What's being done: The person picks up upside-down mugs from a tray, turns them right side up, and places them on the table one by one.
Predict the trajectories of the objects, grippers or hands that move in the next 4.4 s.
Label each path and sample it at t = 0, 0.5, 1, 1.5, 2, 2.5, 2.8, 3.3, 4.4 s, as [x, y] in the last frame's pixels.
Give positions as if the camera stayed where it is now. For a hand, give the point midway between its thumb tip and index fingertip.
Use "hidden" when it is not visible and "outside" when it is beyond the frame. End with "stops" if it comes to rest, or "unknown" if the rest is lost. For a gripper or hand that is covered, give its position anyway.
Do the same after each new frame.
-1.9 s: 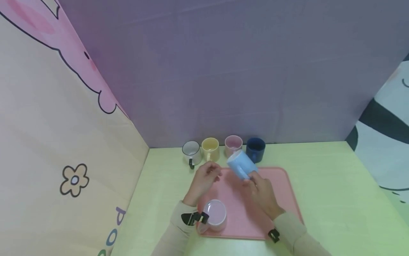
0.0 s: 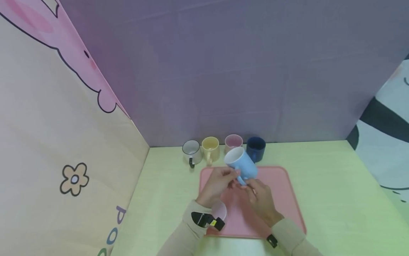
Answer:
light blue mug: [242, 164] [241, 164] [230, 161] [200, 163] [186, 173] stops
left hand: [241, 174] [242, 175] [229, 172] [200, 175] [187, 183] [185, 185] [185, 187] [185, 186] [179, 187]
right hand: [243, 186] [241, 188] [242, 188] [246, 192] [249, 195] [250, 196] [249, 196] [243, 196] [205, 226]

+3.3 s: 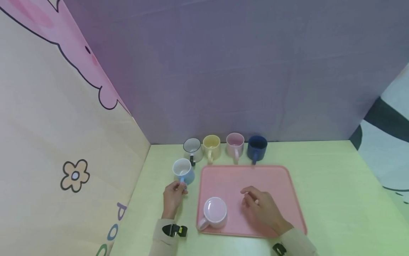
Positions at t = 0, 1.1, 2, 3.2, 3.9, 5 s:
pale pink mug: [215, 213] [215, 213] [213, 209] [219, 204] [227, 189] [239, 178]
left hand: [186, 184] [179, 185] [180, 188] [186, 191] [211, 192] [226, 176]
right hand: [244, 195] [205, 224] [209, 221] [213, 201] [229, 181] [237, 185]

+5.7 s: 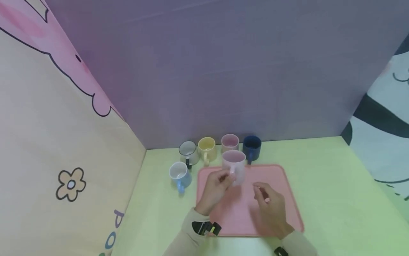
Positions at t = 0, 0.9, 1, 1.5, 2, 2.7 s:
pale pink mug: [234, 166] [272, 157] [273, 154] [274, 145] [276, 147] hidden
left hand: [237, 177] [270, 165] [272, 163] [277, 154] [279, 155] unknown
right hand: [255, 187] [293, 182] [295, 183] [297, 186] [300, 187] unknown

